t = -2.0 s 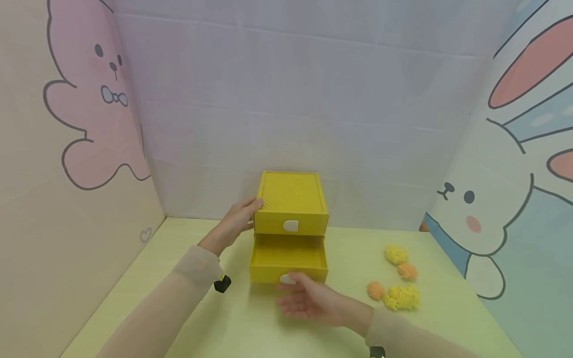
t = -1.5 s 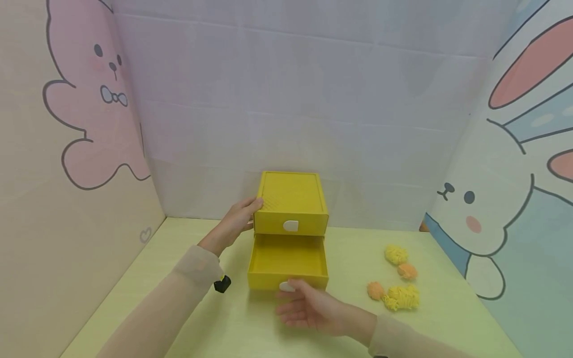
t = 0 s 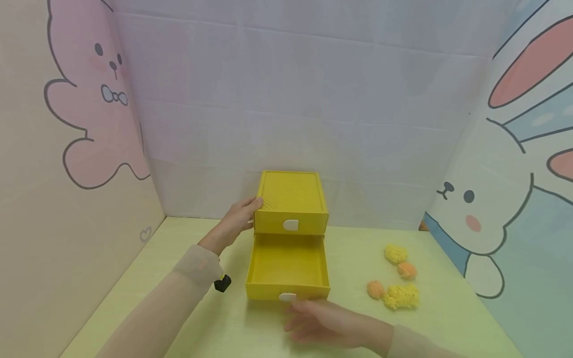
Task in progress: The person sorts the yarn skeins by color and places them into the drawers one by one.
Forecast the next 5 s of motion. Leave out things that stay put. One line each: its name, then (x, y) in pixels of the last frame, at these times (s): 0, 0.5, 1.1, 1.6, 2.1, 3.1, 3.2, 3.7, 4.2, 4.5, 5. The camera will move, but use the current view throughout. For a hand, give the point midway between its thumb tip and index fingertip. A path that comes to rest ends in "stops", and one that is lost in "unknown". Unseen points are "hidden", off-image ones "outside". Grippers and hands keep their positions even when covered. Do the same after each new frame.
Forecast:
small orange yarn skein: (375, 289) (375, 289) (375, 289) (373, 288) (368, 281) (285, 252) (279, 253) (269, 267) stops
right hand: (288, 311) (333, 315) (364, 286) (370, 288) (366, 281) (287, 255) (283, 256) (270, 267) (270, 265) (289, 257) (364, 250)

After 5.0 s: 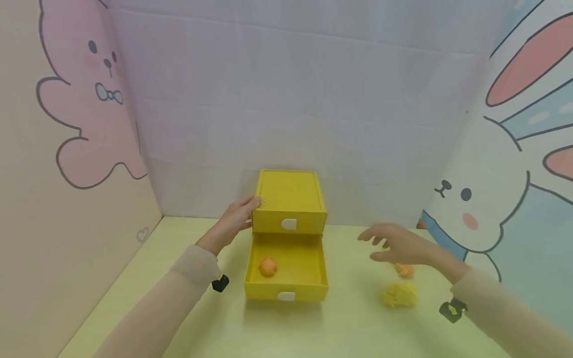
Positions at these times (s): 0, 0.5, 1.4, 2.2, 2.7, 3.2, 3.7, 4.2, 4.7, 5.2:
small orange yarn skein: (405, 270) (405, 270) (401, 268) (347, 244) (306, 254) (296, 265) (295, 268) stops
right hand: (362, 249) (399, 261) (396, 268) (342, 245) (303, 255) (293, 264) (291, 267) (313, 253) (338, 270) (321, 312)

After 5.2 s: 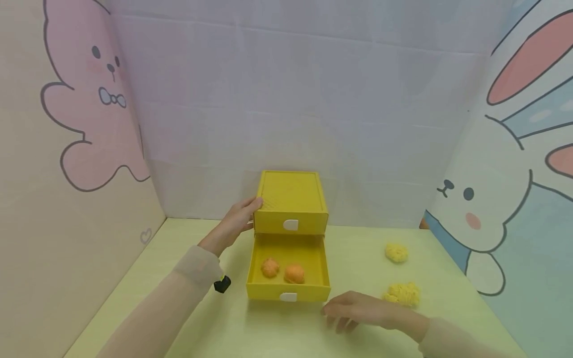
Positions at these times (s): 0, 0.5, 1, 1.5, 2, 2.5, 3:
yellow plastic drawer with white handle: (288, 270) (288, 270) (289, 270) (289, 266) (289, 258) (290, 252) (290, 247)
right hand: (323, 313) (294, 304) (283, 299) (283, 289) (284, 276) (285, 259) (284, 249)

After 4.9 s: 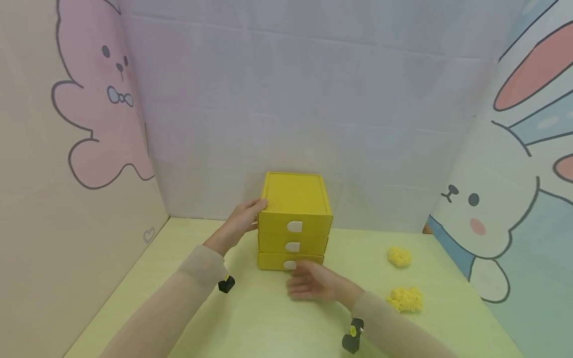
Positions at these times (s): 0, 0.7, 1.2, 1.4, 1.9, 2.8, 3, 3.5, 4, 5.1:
yellow plastic drawer with white handle: (291, 262) (291, 262) (290, 265) (290, 266) (290, 273) (289, 284) (288, 286) (288, 289) stops
right hand: (291, 269) (285, 269) (285, 274) (284, 277) (285, 291) (282, 318) (282, 323) (281, 329) (316, 324) (399, 300)

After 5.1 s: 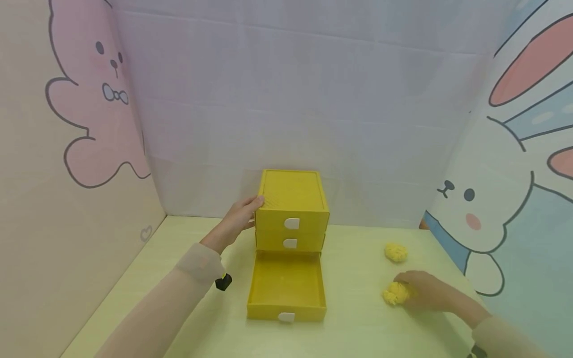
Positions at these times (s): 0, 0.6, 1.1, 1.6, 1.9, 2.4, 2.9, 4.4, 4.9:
long yellow yarn skein: (399, 293) (331, 265) (281, 273) (267, 284) stops
round yellow yarn skein: (396, 253) (396, 253) (396, 253) (396, 253) (396, 253) (395, 252) (394, 252) (333, 259) (299, 275)
right hand: (397, 295) (331, 266) (282, 273) (268, 284) (278, 274) (352, 251) (389, 244) (326, 261) (296, 273)

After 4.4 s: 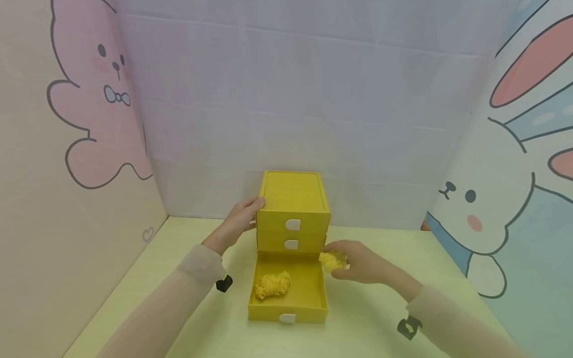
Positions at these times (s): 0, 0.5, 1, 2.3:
round yellow yarn skein: (333, 261) (299, 276) (297, 283) (301, 284)
right hand: (327, 262) (297, 275) (292, 282) (334, 325)

